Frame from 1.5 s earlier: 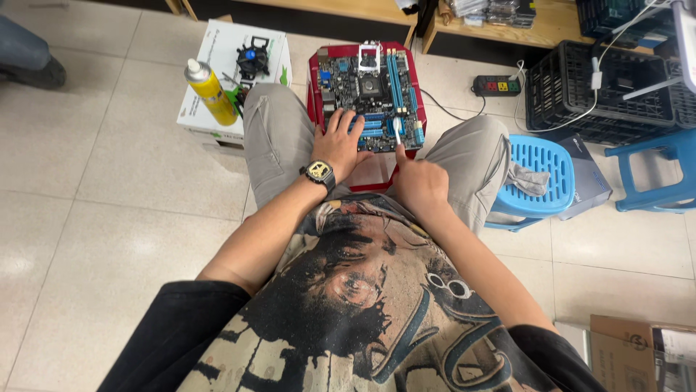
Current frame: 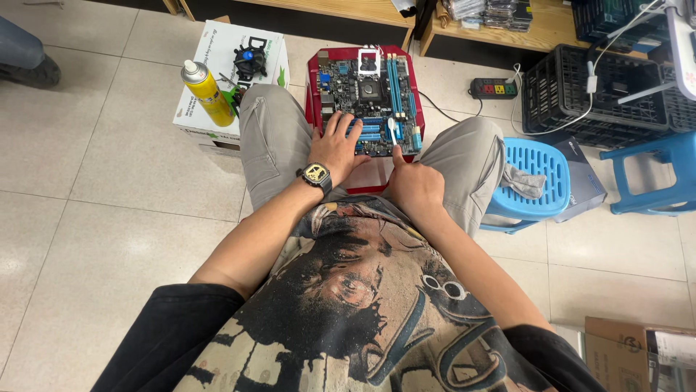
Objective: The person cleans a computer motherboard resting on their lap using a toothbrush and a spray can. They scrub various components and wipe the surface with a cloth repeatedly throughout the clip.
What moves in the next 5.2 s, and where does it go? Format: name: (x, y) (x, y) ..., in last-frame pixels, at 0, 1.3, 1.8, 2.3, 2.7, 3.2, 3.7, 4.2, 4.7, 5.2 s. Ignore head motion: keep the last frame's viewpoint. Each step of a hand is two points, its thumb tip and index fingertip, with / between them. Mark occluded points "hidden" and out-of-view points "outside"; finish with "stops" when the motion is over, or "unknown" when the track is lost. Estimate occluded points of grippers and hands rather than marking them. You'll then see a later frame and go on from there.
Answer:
white toothbrush: (395, 143) (396, 146) (395, 143) (411, 138) (391, 147) (390, 143) (398, 147) (399, 157) (400, 150) (399, 141)
right hand: (397, 176)/(396, 153) (393, 177)/(397, 154) (391, 174)/(394, 151) (404, 160)/(416, 142) (391, 175)/(393, 150) (390, 171)/(392, 151) (397, 171)/(403, 156) (401, 187)/(403, 170) (389, 176)/(400, 152) (382, 160)/(401, 137)

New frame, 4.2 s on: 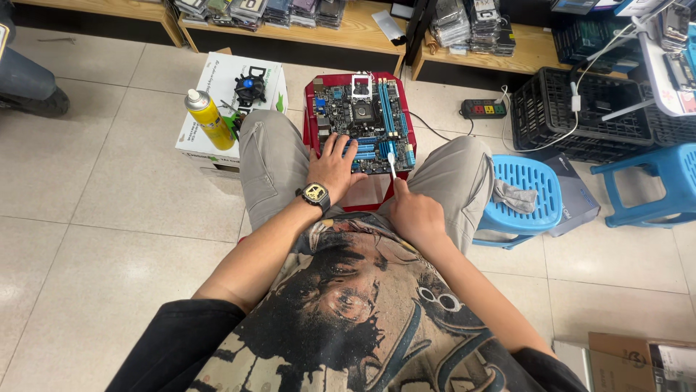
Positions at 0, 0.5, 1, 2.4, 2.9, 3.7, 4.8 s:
white toothbrush: (394, 175) (394, 168) (393, 160) (410, 146) (406, 165) (410, 146) (397, 153)
left hand: (366, 177)/(356, 143) (369, 171)/(353, 140) (370, 180)/(357, 145) (359, 185)/(357, 150) stops
right hand: (397, 204)/(398, 188) (384, 194)/(394, 170) (377, 178)/(395, 156) (418, 161)/(418, 148) (409, 186)/(409, 175) (414, 173)/(416, 154) (406, 180)/(403, 161)

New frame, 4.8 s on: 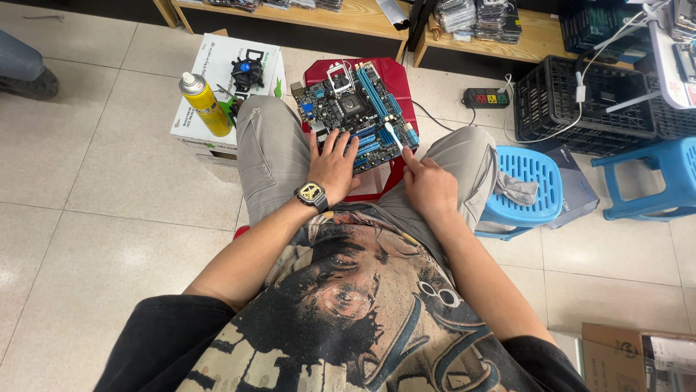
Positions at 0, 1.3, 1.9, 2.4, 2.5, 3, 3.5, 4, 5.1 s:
white toothbrush: (398, 143) (397, 145) (407, 161) (398, 144) (397, 145) (403, 165) (393, 147) (400, 156) (393, 145)
right hand: (406, 171)/(404, 151) (405, 170)/(403, 151) (420, 190)/(414, 170) (407, 170)/(407, 151) (406, 169)/(405, 151) (409, 189)/(407, 179) (402, 171)/(400, 153) (409, 183)/(407, 167) (401, 171)/(398, 153)

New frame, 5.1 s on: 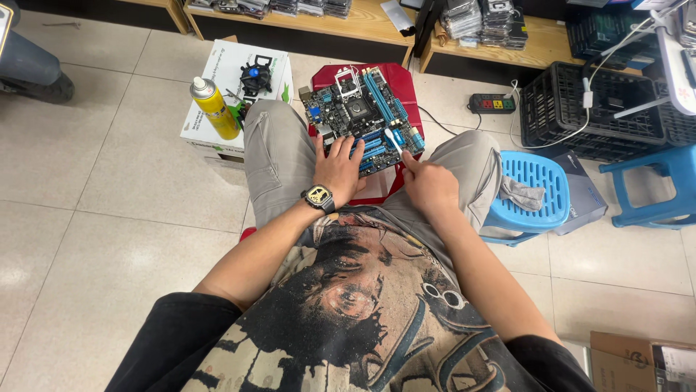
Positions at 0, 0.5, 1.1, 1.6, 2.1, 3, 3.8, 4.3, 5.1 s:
white toothbrush: (398, 149) (420, 143) (432, 151) (444, 143) (397, 160) (407, 151) (411, 159) (407, 158) (398, 156)
left hand: (364, 176)/(362, 141) (363, 176)/(362, 141) (358, 177)/(362, 142) (320, 144)/(347, 126) (364, 159)/(356, 169) (358, 158)/(358, 162) (360, 157)/(358, 162) (359, 158)/(359, 162) (361, 163)/(361, 169)
right hand: (406, 175)/(404, 157) (426, 162)/(426, 146) (442, 171)/(442, 157) (448, 167)/(451, 156) (412, 178)/(410, 165) (436, 154)/(425, 151) (427, 182)/(427, 168) (423, 185)/(423, 167) (425, 162)/(413, 152)

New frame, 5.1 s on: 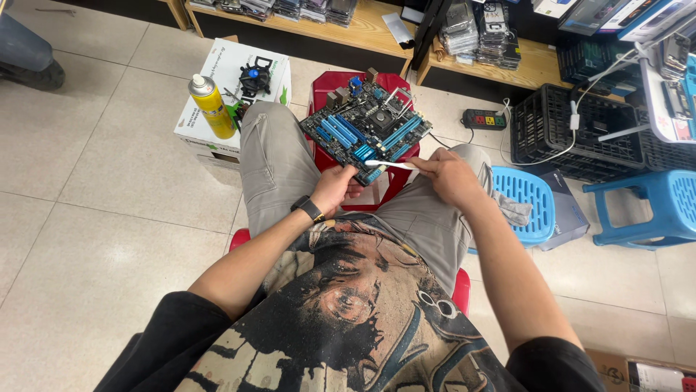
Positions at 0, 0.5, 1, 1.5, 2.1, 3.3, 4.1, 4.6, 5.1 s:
black and blue computer motherboard: (365, 128) (367, 128) (375, 136) (381, 139) (369, 137) stops
white toothbrush: (396, 164) (417, 160) (436, 172) (446, 172) (442, 173) (408, 185) (407, 171) (405, 175) (407, 188)
left hand: (359, 169)/(359, 175) (366, 170)/(363, 176) (384, 180)/(381, 184) (385, 174)/(392, 190) (373, 170)/(369, 177) (389, 170)/(390, 180) stops
right hand: (421, 172)/(411, 161) (444, 165)/(433, 157) (459, 193)/(459, 175) (461, 199)/(466, 182) (454, 198)/(456, 186) (408, 225)/(407, 201) (404, 201)/(404, 183) (401, 207)/(401, 189) (403, 222)/(406, 200)

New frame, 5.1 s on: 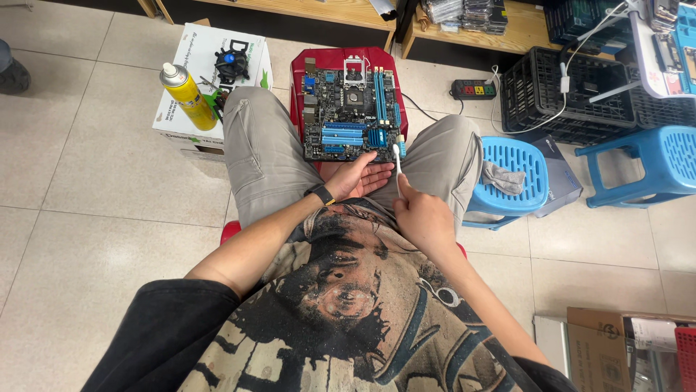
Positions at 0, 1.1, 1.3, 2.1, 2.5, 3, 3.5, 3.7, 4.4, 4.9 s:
white toothbrush: (398, 168) (391, 156) (374, 150) (389, 149) (369, 154) (368, 152) (378, 153) (380, 157) (396, 164) (389, 162)
left hand: (379, 151)/(382, 159) (339, 134)/(359, 157) (334, 134)/(364, 158) (336, 134)/(360, 158) (329, 130)/(368, 156) (328, 131)/(371, 158) (334, 131)/(373, 159) (355, 136)/(365, 153) (366, 146)/(373, 154) (365, 145)/(372, 152)
right hand: (397, 203)/(398, 180) (424, 174)/(413, 158) (413, 166)/(397, 153) (441, 160)/(415, 148) (402, 169)/(389, 156) (401, 164)/(386, 152) (428, 173)/(413, 160) (412, 185)/(400, 167) (406, 208)/(404, 182) (395, 204)/(392, 180)

